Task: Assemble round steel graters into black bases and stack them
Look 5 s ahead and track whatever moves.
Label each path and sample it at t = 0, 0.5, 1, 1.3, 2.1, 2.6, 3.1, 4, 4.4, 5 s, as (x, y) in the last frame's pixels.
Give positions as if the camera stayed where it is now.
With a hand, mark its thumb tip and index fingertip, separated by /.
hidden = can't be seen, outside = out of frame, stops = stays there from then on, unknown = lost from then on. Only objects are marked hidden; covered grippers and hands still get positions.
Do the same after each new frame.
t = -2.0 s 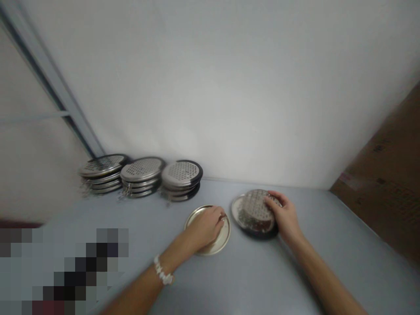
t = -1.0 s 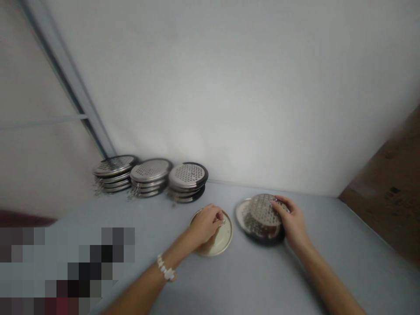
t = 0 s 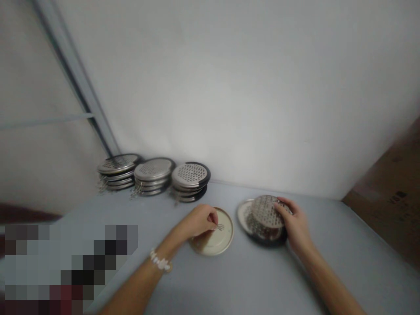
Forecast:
shallow round steel dish: (212, 231) (212, 231) (219, 233) (220, 236) (224, 245) stops
thin perforated steel disc: (268, 214) (267, 215) (230, 226) (224, 237) (223, 244) stops
round steel grater lid: (259, 220) (259, 220) (259, 220) (259, 220) (259, 220) (259, 220) (259, 220) (259, 220) (260, 216) (271, 203)
round black base: (264, 226) (264, 226) (264, 226) (264, 226) (264, 226) (264, 226) (264, 226) (264, 226) (268, 222) (274, 210)
left hand: (215, 228)/(217, 228) (213, 217)/(215, 216) (209, 211)/(209, 210) (209, 211)/(212, 208) (215, 216)/(219, 219) (217, 217)/(219, 220) (217, 217)/(220, 220) (215, 216)/(220, 219) stops
right hand: (274, 203)/(276, 199) (273, 203)/(274, 199) (243, 234)/(243, 209) (234, 251)/(235, 222) (227, 257)/(224, 241) (229, 273)/(231, 251) (229, 263)/(232, 246) (228, 256)/(231, 243) (254, 229)/(253, 232) (273, 210)/(272, 212)

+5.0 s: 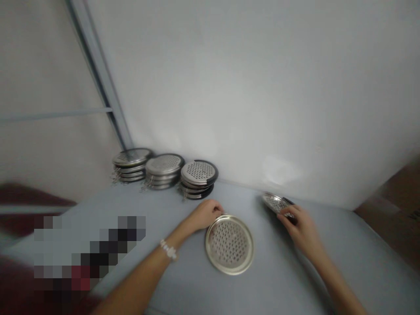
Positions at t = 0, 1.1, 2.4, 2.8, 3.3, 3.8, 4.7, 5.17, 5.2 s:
shallow round steel dish: (230, 245) (229, 247) (229, 247) (229, 247) (229, 249) (229, 240) (231, 238) stops
round steel grater lid: (278, 207) (251, 209) (236, 221) (235, 229) (234, 240) (229, 235) stops
round black base: (282, 214) (278, 216) (278, 216) (278, 216) (278, 216) (278, 216) (277, 217) (272, 220) (272, 221)
left hand: (219, 214)/(224, 217) (232, 218)/(240, 211) (228, 201)/(225, 206) (227, 205)/(225, 211) (216, 208)/(222, 212) (222, 210)/(220, 214) (227, 227)/(222, 213) (229, 215)/(221, 215) (229, 214)/(221, 214)
right hand: (280, 214)/(279, 216) (264, 223)/(262, 227) (251, 234)/(268, 198) (243, 264)/(248, 211) (232, 287)/(234, 224) (239, 265)/(235, 224) (286, 210)/(290, 203) (290, 216)/(287, 218) (290, 216)/(287, 218)

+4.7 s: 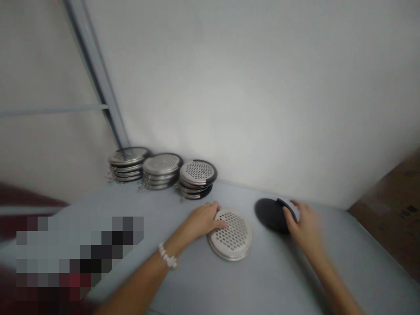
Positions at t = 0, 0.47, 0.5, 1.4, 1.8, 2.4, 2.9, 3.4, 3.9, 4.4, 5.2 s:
shallow round steel dish: (230, 238) (231, 235) (231, 235) (243, 229) (245, 228) (248, 230) (254, 227) (254, 229) (251, 213) (238, 210) (242, 217)
round steel grater lid: (230, 234) (231, 233) (231, 233) (242, 224) (245, 224) (248, 226) (254, 223) (254, 223) (251, 216) hidden hidden
round black base: (276, 216) (270, 220) (270, 220) (252, 228) (257, 227) (258, 228) (261, 226) (258, 226) (259, 211) (238, 207) (243, 215)
left hand: (226, 227)/(221, 213) (228, 215)/(220, 215) (228, 214)/(220, 214) (232, 215)/(227, 212) (232, 215)/(231, 200) (237, 214)/(236, 203) (240, 216)/(231, 215) (241, 215)/(234, 215) (244, 224)/(243, 220) (246, 233)/(244, 245) (214, 205)/(216, 201)
right hand: (284, 210)/(287, 203) (287, 215)/(284, 217) (287, 215)/(284, 217) (268, 216)/(265, 216) (270, 209)/(267, 209) (265, 213)/(267, 207) (272, 208)/(268, 203) (270, 210)/(267, 203) (284, 202)/(268, 204) (260, 216)/(263, 214) (252, 224)/(255, 207)

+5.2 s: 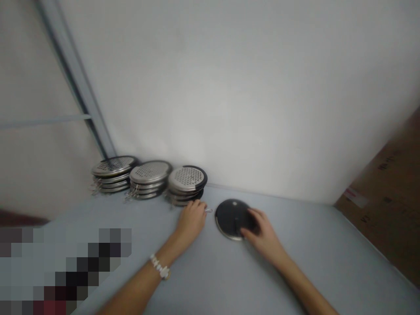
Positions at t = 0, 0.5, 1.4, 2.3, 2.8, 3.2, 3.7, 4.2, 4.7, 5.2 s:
small metal clip: (207, 210) (209, 218) (224, 217) (236, 214) (238, 217) stops
left hand: (206, 211)/(208, 207) (205, 218)/(205, 220) (227, 221)/(226, 222) (218, 220)/(215, 217) (235, 222)/(232, 219) (236, 220)/(232, 219) (237, 224)/(235, 223) (237, 224)/(234, 229) (237, 227)/(239, 227) (234, 228)/(237, 228)
right hand: (244, 227)/(247, 210) (247, 222)/(248, 212) (226, 224)/(219, 215) (236, 216)/(231, 220) (237, 214)/(234, 228) (236, 216)/(233, 230) (237, 221)/(235, 232) stops

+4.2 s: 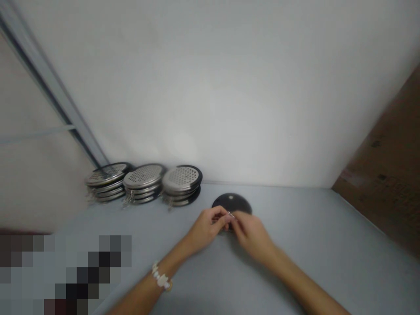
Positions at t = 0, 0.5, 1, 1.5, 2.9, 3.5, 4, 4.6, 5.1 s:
left hand: (233, 218)/(231, 223) (234, 221)/(236, 221) (231, 222)/(234, 222) (230, 222)/(233, 223) (226, 223)/(229, 227) (226, 224)/(229, 226) (233, 220)/(231, 223) (230, 216)/(230, 220) (230, 217)/(230, 221)

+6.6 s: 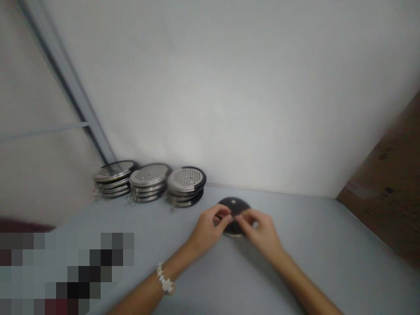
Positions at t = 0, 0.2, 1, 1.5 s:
small metal clip: (234, 218) (236, 227) stops
left hand: (232, 217)/(232, 215) (239, 227)/(236, 224) (234, 225)/(238, 226) (237, 230)/(238, 226)
right hand: (238, 217)/(238, 224) (234, 225)/(238, 228) (241, 227)/(239, 229) (239, 227)/(236, 229)

